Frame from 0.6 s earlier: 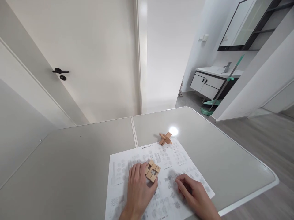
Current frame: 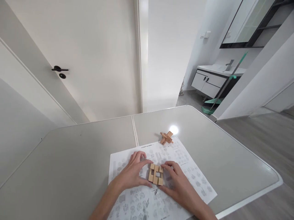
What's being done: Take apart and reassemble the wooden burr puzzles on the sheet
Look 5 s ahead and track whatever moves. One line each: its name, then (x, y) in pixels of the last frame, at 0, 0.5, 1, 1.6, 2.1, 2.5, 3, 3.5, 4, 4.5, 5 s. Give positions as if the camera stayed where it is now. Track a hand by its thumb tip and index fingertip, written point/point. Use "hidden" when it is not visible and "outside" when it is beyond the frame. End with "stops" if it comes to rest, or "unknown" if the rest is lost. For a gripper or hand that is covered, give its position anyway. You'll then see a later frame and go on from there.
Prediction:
light notched wooden block: (152, 173) (143, 166) (138, 173) (141, 179) (137, 187) (145, 180) (142, 172) (150, 172) stops
light notched wooden block: (156, 175) (154, 176) (150, 179) (150, 179) (150, 179) (150, 179) (150, 179) (158, 175) (155, 170) (159, 168) (160, 171)
light notched wooden block: (161, 176) (157, 170) (143, 175) (144, 181) (142, 191) (148, 184) (169, 176) (174, 179) (167, 174) (163, 176) (162, 180)
left hand: (153, 190)/(154, 164) (147, 179)/(146, 156) (135, 174)/(149, 173) (139, 182)/(149, 178) (139, 198)/(152, 176) (151, 187)/(152, 167) (144, 181)/(143, 166) (163, 192)/(163, 167) (158, 193)/(156, 159) (162, 185)/(159, 165) (167, 194)/(158, 165)
right hand: (164, 186)/(161, 167) (160, 180)/(157, 158) (150, 181)/(136, 166) (148, 190)/(135, 174) (147, 194)/(136, 177) (155, 181)/(144, 172) (175, 182)/(166, 166) (178, 189)/(172, 169) (166, 184)/(167, 163) (161, 183)/(168, 170) (160, 183)/(165, 174)

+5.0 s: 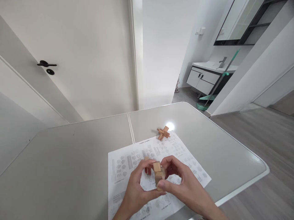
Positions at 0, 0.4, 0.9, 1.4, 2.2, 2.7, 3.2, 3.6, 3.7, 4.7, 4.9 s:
light notched wooden block: (157, 169) (153, 178) (160, 180) (161, 181) (159, 183) (158, 184) (147, 185) (132, 168) (132, 168) (129, 171) (131, 173)
light notched wooden block: (160, 177) (156, 174) (159, 173) (160, 172) (158, 174) (157, 176) (147, 176) (132, 163) (132, 163) (130, 163) (132, 165)
left hand: (165, 191)/(155, 163) (155, 197)/(150, 159) (157, 178)/(158, 162) (158, 173)/(162, 166) (168, 205)/(161, 167) (164, 202)/(161, 170) (155, 199)/(149, 168) (139, 171)/(133, 157) (139, 171)/(134, 157) (139, 173)/(132, 157) (140, 176)/(133, 158)
right hand: (157, 181)/(163, 171) (160, 176)/(158, 172) (164, 177)/(162, 173) (166, 178)/(163, 173) (165, 179)/(161, 176) (165, 180)/(160, 180) (156, 183)/(154, 173) (150, 175)/(146, 157) (149, 175)/(146, 158) (150, 169)/(140, 166) (149, 171)/(141, 166)

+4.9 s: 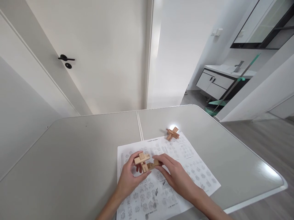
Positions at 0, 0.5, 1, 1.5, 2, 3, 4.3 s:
light notched wooden block: (154, 164) (153, 167) (153, 172) (151, 171) (153, 173) (186, 148) (189, 147)
light notched wooden block: (144, 165) (148, 172) (150, 172) (149, 176) (152, 176) (185, 146) (186, 146)
light notched wooden block: (142, 159) (144, 167) (145, 169) (148, 169) (148, 172) (186, 146) (189, 144)
left hand: (149, 170)/(143, 153) (153, 179)/(150, 160) (153, 180)/(152, 162) (157, 188)/(154, 162) (158, 192)/(156, 162) (146, 162)/(146, 163) (146, 162)/(147, 165)
right hand: (158, 166)/(151, 161) (157, 170)/(150, 167) (155, 175)/(147, 172) (157, 172)/(157, 176) (157, 171)/(163, 183) (186, 150)/(185, 156) (177, 175)/(177, 183)

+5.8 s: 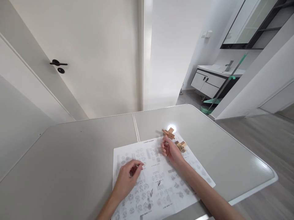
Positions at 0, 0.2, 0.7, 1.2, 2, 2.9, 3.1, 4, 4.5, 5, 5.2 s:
brown slotted wooden slat: (170, 132) (170, 132) (169, 132) (157, 141) (144, 151) (152, 150) (152, 148) (151, 145) (150, 149) (132, 145) (132, 147)
brown slotted wooden slat: (168, 134) (168, 134) (167, 134) (156, 142) (148, 152) (148, 150) (148, 149) (147, 146) (147, 142) (152, 143) (150, 145)
brown slotted wooden slat: (169, 135) (168, 135) (167, 135) (157, 143) (145, 153) (151, 152) (151, 150) (150, 149) (151, 144) (155, 144) (153, 146)
left hand: (142, 165)/(144, 168) (142, 165)/(144, 168) (142, 165)/(144, 168) (142, 151)/(143, 147) (151, 157)/(147, 143) (156, 162)/(147, 142) (152, 157)/(146, 142) (148, 152)/(148, 150) (145, 151)/(144, 155) (131, 143)/(130, 149) (128, 145)/(127, 151)
right hand: (165, 136)/(164, 143) (169, 135)/(167, 142) (172, 134)/(170, 138) (160, 147)/(160, 154) (154, 151)/(151, 163) (156, 148)/(159, 158) (156, 147)/(158, 158) (156, 148)/(157, 159) (156, 146)/(158, 157) (159, 142)/(156, 148) (159, 144)/(161, 154)

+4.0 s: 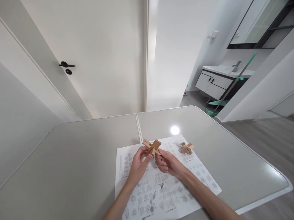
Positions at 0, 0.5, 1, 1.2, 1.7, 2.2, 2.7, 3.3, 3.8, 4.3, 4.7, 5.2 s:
brown slotted wooden slat: (155, 147) (153, 151) (136, 146) (135, 148) (132, 148) (129, 150) (129, 150) (130, 149) (131, 148) (131, 153) (133, 154) (130, 153)
brown slotted wooden slat: (150, 147) (150, 143) (156, 144) (154, 146) (153, 151) (150, 157) (151, 155) (143, 150) (141, 153) (135, 155) (136, 156) (133, 156)
brown slotted wooden slat: (153, 150) (155, 146) (158, 145) (157, 148) (155, 152) (155, 160) (162, 157) (155, 156) (148, 155) (139, 161) (137, 159) (135, 158)
left hand: (152, 153)/(151, 151) (149, 152)/(148, 156) (134, 144)/(134, 149) (131, 146)/(130, 151) (130, 145)/(131, 148) (146, 151)/(146, 156) (144, 148)/(146, 152) (140, 151)/(139, 152) (127, 147)/(128, 148) (140, 158)/(136, 147) (135, 163)/(139, 147) (134, 160)/(135, 144)
right hand: (159, 149)/(161, 160) (159, 147)/(162, 158) (163, 143)/(160, 150) (162, 145)/(165, 156) (161, 148)/(163, 158) (160, 157)/(153, 154) (163, 149)/(160, 151) (156, 151)/(155, 148) (148, 151)/(149, 147) (142, 153)/(142, 150) (151, 152)/(150, 154) (152, 153)/(151, 155)

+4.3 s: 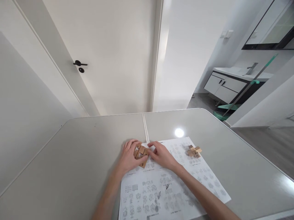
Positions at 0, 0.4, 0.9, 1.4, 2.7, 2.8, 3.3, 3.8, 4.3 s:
light notched wooden block: (195, 153) (195, 153) (195, 153) (195, 153) (151, 157) (151, 156) (152, 156) stops
light notched wooden block: (193, 151) (193, 151) (193, 151) (193, 151) (150, 159) (150, 159) (152, 163) stops
light notched wooden block: (196, 151) (196, 151) (196, 151) (196, 151) (152, 158) (152, 158) (152, 160) (152, 159) (150, 160)
brown slotted wooden slat: (137, 150) (139, 151) (137, 150) (131, 148) stops
brown slotted wooden slat: (141, 153) (142, 154) (139, 153) (133, 152) stops
brown slotted wooden slat: (145, 159) (144, 156) (142, 155) (134, 157) stops
left hand: (146, 156)/(142, 144) (141, 160)/(145, 145) (140, 157)/(142, 142) (156, 160)/(159, 159) (154, 163)/(154, 151) (154, 164)/(155, 152) (158, 168)/(155, 154) stops
right hand: (148, 151)/(148, 148) (158, 151)/(156, 153) (158, 152)/(157, 154) (173, 165)/(171, 168) (152, 165)/(152, 174) (155, 164)/(153, 173) (153, 166)/(153, 171) (154, 162)/(154, 162) (155, 162)/(156, 164)

